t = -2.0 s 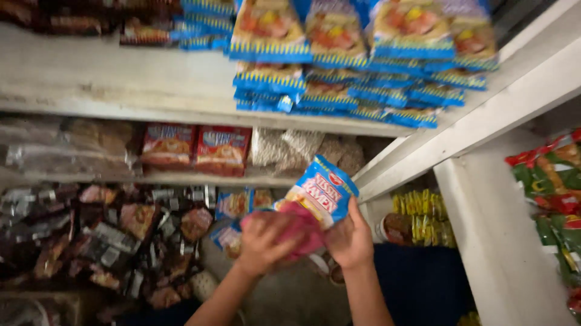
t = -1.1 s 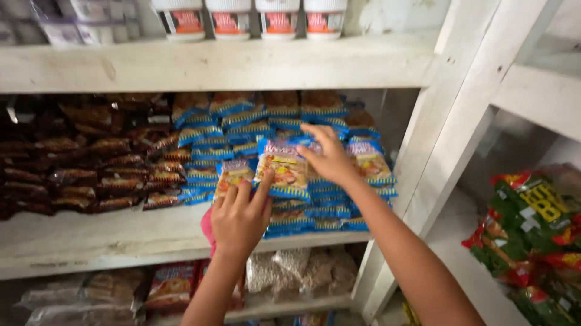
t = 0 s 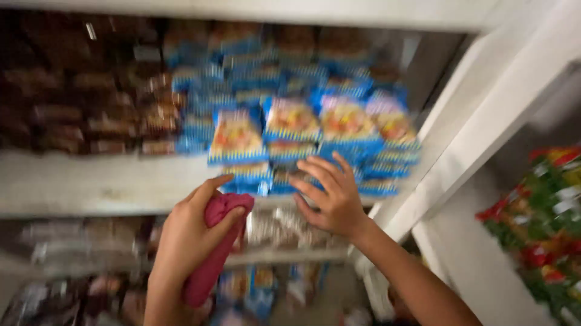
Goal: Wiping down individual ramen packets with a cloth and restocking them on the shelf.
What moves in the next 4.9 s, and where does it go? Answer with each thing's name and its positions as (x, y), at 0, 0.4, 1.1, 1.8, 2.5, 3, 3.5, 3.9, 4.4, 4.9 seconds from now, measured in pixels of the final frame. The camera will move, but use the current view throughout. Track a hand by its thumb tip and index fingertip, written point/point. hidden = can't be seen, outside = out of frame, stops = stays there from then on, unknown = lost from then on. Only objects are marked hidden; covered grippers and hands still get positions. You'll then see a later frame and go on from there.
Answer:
pink cloth: (218, 245) (237, 304) (225, 295) (233, 297) (249, 296) (256, 272) (248, 290) (261, 299) (269, 304) (268, 302)
blue Nissin ramen packet: hidden hidden (299, 259) (299, 259) (295, 288) (289, 265) (287, 290) (285, 297) (285, 304) (288, 309)
white and red noodle cup: (300, 290) (294, 288) (280, 259) (280, 259) (280, 259) hidden hidden hidden hidden hidden
left hand: (241, 209)/(229, 174) (226, 272)/(238, 270) (217, 270)/(232, 273) (225, 272)/(240, 276) (247, 274)/(243, 273) (266, 271)/(249, 258) (254, 302)/(248, 279) (264, 312)/(261, 289) (269, 318)/(271, 294) (269, 318)/(263, 290)
right hand: (296, 195)/(292, 182) (290, 288)/(287, 280) (307, 265)/(310, 269) (314, 287)/(316, 276) (289, 285)/(290, 281) (289, 274)/(272, 276) (308, 281)/(284, 276) (299, 287)/(280, 282) (300, 291)/(278, 288) (305, 296)/(285, 293)

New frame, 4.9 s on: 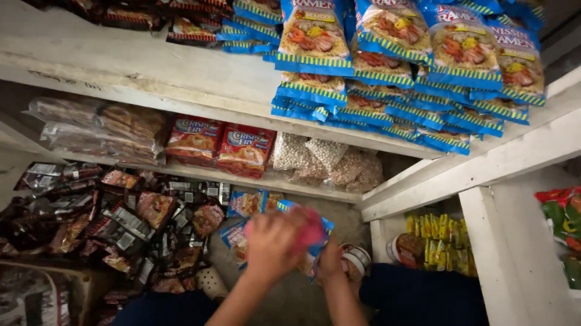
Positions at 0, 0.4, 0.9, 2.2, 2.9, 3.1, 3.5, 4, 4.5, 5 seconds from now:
pink cloth: (304, 229) (319, 250) (325, 259) (285, 223) (322, 254) (300, 233) (309, 243) (321, 260) (328, 262) (326, 261)
blue Nissin ramen packet: (307, 235) (301, 233) (316, 230) (319, 236) (312, 234) (316, 238) (309, 239) (302, 239) (306, 233) (313, 232)
left hand: (301, 244)/(301, 217) (319, 264)/(317, 237) (319, 271)/(321, 248) (291, 228)/(284, 216) (319, 262)/(313, 243) (304, 237)/(297, 223) (310, 251)/(306, 232) (316, 261)/(323, 244) (325, 268)/(330, 248) (321, 269)/(326, 247)
right hand: (328, 227)/(307, 220) (322, 230)/(306, 229) (351, 213)/(298, 207) (366, 227)/(313, 201) (353, 223)/(299, 208) (348, 225)/(301, 214) (335, 226)/(298, 225) (328, 222)/(295, 222) (340, 229)/(311, 220) (347, 220)/(310, 209)

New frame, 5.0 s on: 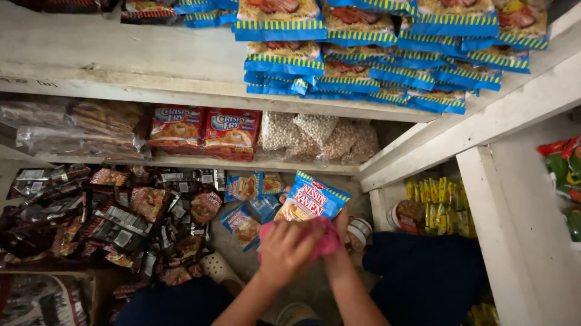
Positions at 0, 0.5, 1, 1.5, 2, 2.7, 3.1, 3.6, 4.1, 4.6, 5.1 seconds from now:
pink cloth: (320, 238) (326, 246) (311, 233) (258, 200) (259, 200) (319, 234) (280, 194) (309, 217) (333, 241) (311, 224) (272, 203)
blue Nissin ramen packet: (307, 208) (311, 208) (303, 210) (289, 218) (285, 226) (292, 205) (304, 223) (296, 208) (297, 207) (308, 207) (311, 221)
left hand: (316, 246)/(318, 225) (323, 254)/(325, 232) (313, 240)/(307, 217) (260, 191)/(249, 183) (260, 202)/(271, 195) (313, 245)/(312, 223) (283, 212)/(276, 188) (298, 234)/(302, 216) (328, 256)/(334, 230) (301, 235)/(307, 213) (277, 208)/(273, 188)
right hand: (340, 193)/(301, 186) (354, 195)/(304, 182) (335, 205)/(310, 202) (298, 220)/(292, 209) (306, 200)/(310, 181) (327, 195)/(304, 211) (322, 211)/(298, 207) (329, 200)/(313, 205) (326, 194)/(293, 199) (343, 194)/(310, 185) (335, 225)/(299, 203)

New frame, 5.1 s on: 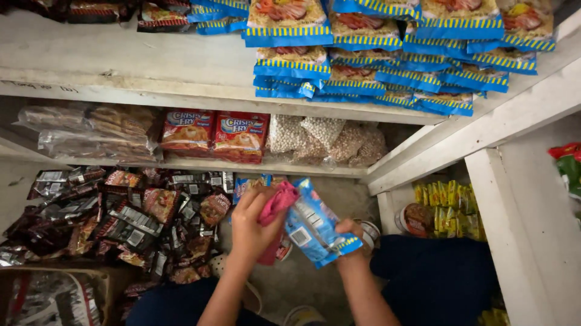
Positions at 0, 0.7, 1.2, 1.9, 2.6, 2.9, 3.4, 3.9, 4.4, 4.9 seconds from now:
pink cloth: (277, 206) (295, 212) (283, 202) (323, 234) (327, 249) (283, 204) (313, 222) (333, 251) (293, 207) (300, 218)
blue Nissin ramen packet: (316, 225) (319, 235) (315, 224) (312, 209) (304, 216) (316, 229) (331, 217) (335, 214) (322, 230) (327, 230)
left hand: (282, 211)/(277, 191) (299, 227)/(296, 205) (289, 220)/(284, 198) (311, 248)/(314, 228) (320, 256)/(331, 238) (288, 217)/(281, 198) (310, 240)/(317, 220) (325, 259)/(338, 242) (296, 223)/(295, 205) (301, 232)/(303, 213)
right hand: (340, 228)/(304, 206) (334, 221)/(309, 210) (332, 203)/(308, 201) (334, 202)/(315, 202) (330, 211)/(310, 212) (327, 206)/(307, 203) (347, 200)/(325, 198) (357, 203)/(334, 196) (330, 210)/(314, 207) (336, 211)/(317, 209)

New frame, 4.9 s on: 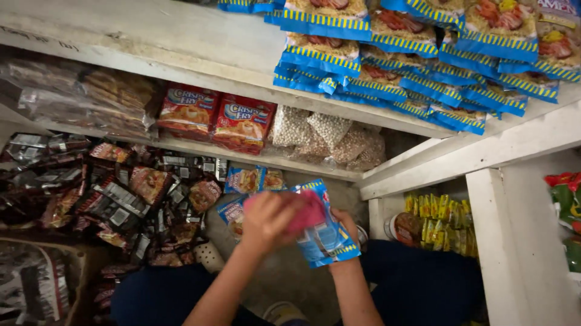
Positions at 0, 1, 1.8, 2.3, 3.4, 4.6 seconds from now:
pink cloth: (304, 211) (321, 236) (307, 208) (321, 232) (314, 222) hidden
blue Nissin ramen packet: (322, 225) (308, 210) (318, 216) (332, 203) (332, 192) (344, 136)
left hand: (303, 225)/(308, 206) (313, 242)/(326, 224) (308, 225)/(310, 204) (317, 253)/(331, 227) (314, 235)/(319, 212) unknown
right hand: (334, 208)/(315, 203) (333, 206)/(314, 204) (336, 199)/(311, 193) (364, 200)/(330, 188) (352, 196)/(337, 187) (396, 54)/(403, 48)

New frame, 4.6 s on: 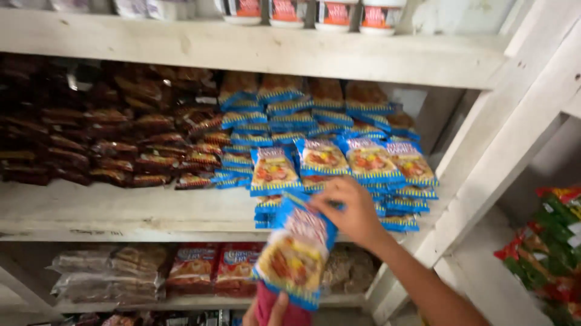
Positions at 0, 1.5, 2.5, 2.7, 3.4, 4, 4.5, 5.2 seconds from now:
pink cloth: hidden (246, 229) (229, 232) (217, 255) outside outside outside (306, 313)
blue Nissin ramen packet: (296, 251) (274, 159) (285, 158) stops
blue Nissin ramen packet: outside outside outside outside outside outside outside (295, 301)
right hand: (315, 204)/(317, 201) (268, 180)/(261, 154) (321, 200)/(310, 158) (307, 208)/(302, 162) outside outside outside (324, 306)/(305, 299)

